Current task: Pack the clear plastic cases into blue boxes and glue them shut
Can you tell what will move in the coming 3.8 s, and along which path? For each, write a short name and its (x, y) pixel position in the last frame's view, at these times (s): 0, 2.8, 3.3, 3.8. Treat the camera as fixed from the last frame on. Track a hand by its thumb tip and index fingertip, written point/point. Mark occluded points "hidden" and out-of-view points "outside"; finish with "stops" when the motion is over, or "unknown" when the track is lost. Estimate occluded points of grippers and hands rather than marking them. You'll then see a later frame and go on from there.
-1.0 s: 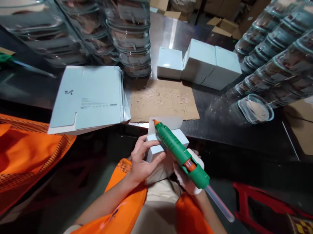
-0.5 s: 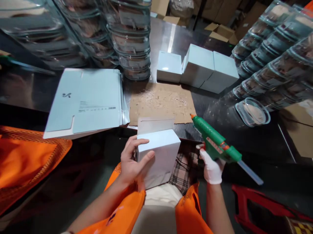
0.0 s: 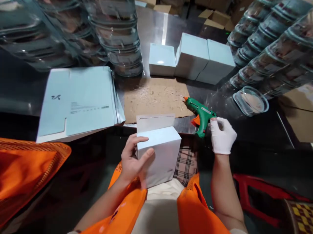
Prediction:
green hot glue gun: (202, 114) (210, 112) stops
light blue cardboard box: (158, 153) (174, 149) (176, 137) (178, 121)
clear plastic case: (250, 101) hidden hidden (191, 120)
left hand: (152, 147)/(147, 141) (170, 176)/(160, 135) unknown

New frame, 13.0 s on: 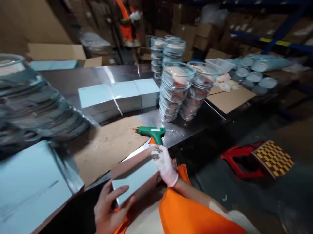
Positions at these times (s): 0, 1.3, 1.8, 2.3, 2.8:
green hot glue gun: (153, 133) (141, 167) (156, 143) (150, 143) (141, 143)
light blue cardboard box: (137, 180) (129, 167) (130, 173) (127, 174) (124, 180)
right hand: (157, 157)/(157, 147) (140, 174)/(143, 172) (154, 151)/(158, 152) unknown

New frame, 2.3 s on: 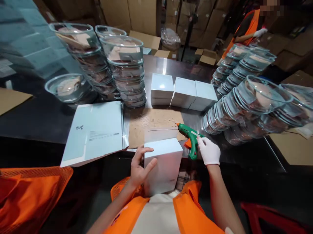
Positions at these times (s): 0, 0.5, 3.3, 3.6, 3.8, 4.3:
light blue cardboard box: (162, 162) (163, 168) (251, 153) (199, 130) (176, 138) (165, 139)
clear plastic case: (267, 94) (267, 94) hidden (291, 107) (248, 106) (163, 136)
left hand: (155, 157)/(152, 152) (151, 156)/(144, 145) (239, 159)/(248, 137) (191, 154)/(178, 124) (175, 162)/(158, 131) (157, 156)/(145, 135)

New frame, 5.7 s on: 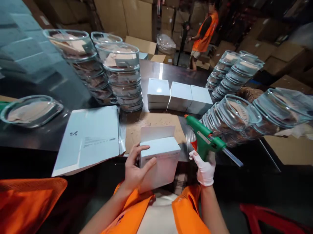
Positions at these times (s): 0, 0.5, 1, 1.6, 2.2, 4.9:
green hot glue gun: (205, 136) (172, 162) (179, 151) (187, 138) stops
light blue cardboard box: (159, 161) (159, 162) (159, 161) (164, 166) (160, 168) hidden
left hand: (153, 158)/(148, 150) (159, 159)/(156, 151) (155, 159)/(149, 151) (157, 161)/(151, 154) (156, 160)/(152, 158) (154, 85)/(152, 86)
right hand: (192, 150)/(195, 152) (168, 169)/(169, 169) unknown

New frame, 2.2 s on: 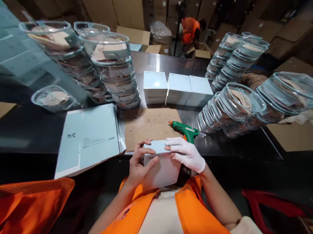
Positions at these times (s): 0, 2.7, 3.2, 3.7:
light blue cardboard box: (162, 162) hidden (201, 80) (201, 80)
left hand: (157, 155)/(152, 153) (150, 77)/(148, 78) (134, 99)/(132, 93) unknown

